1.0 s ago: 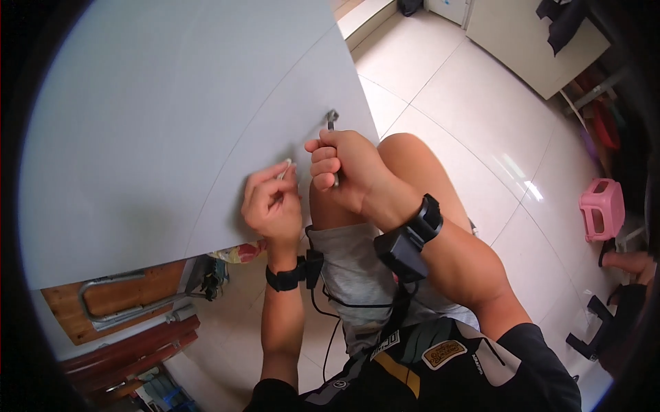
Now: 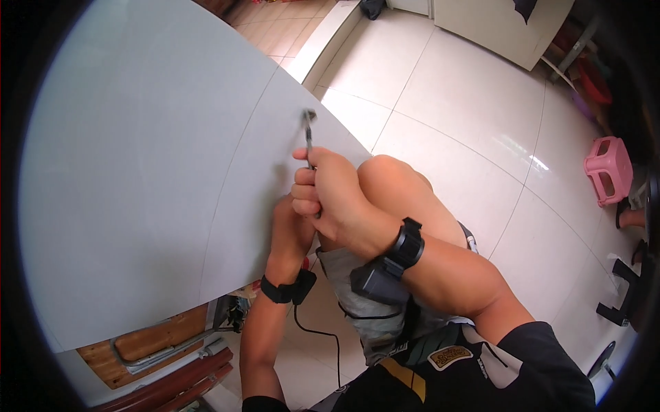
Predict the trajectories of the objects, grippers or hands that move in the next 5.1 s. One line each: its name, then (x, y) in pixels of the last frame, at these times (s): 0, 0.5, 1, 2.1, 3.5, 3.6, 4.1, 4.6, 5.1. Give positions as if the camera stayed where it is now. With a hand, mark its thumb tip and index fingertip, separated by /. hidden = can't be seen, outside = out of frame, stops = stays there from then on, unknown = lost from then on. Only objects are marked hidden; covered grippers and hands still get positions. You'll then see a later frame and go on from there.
small metal-handled brush: (309, 142) (340, 112) (355, 113) (327, 114) (317, 216) (316, 218) (309, 218) (323, 168) (322, 176)
small white wipe: hidden hidden hidden (269, 250) (277, 255) (281, 252) (279, 249) (285, 244) (285, 242)
left hand: (316, 196)/(316, 196) (301, 151)/(301, 149) (339, 141)/(338, 149) (264, 256)/(265, 263) (289, 263)/(284, 260) (295, 261)/(292, 258) (289, 260)/(285, 260) (293, 258)/(289, 257) (290, 252)/(289, 255)
right hand: (310, 161)/(301, 155) (338, 130)/(326, 124) (352, 130)/(338, 131) (339, 127)/(315, 139) (326, 214)/(331, 209) (324, 216)/(329, 211) (319, 213)/(321, 206) (334, 167)/(335, 161) (334, 171)/(338, 162)

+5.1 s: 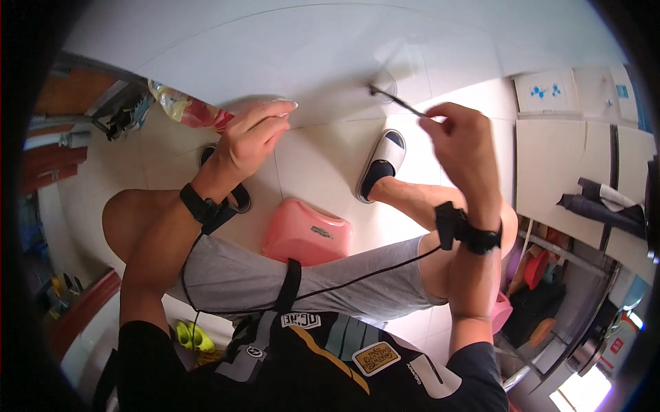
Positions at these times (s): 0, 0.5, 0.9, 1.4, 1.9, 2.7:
small metal-handled brush: (406, 106) (430, 103) (470, 105) (456, 106) (395, 84) (371, 81)
small white wipe: (291, 104) hidden hidden hidden (269, 92) (196, 65)
left hand: (280, 117)/(280, 121) (361, 111)/(370, 107) (348, 123)/(354, 120) (411, 106)/(419, 106) (260, 113)/(257, 118) (201, 93)/(189, 104)
right hand: (426, 120)/(430, 117) (448, 115)/(452, 115) (484, 121)/(486, 119) (467, 118)/(471, 120) (423, 121)/(422, 111) (391, 113)/(393, 116)

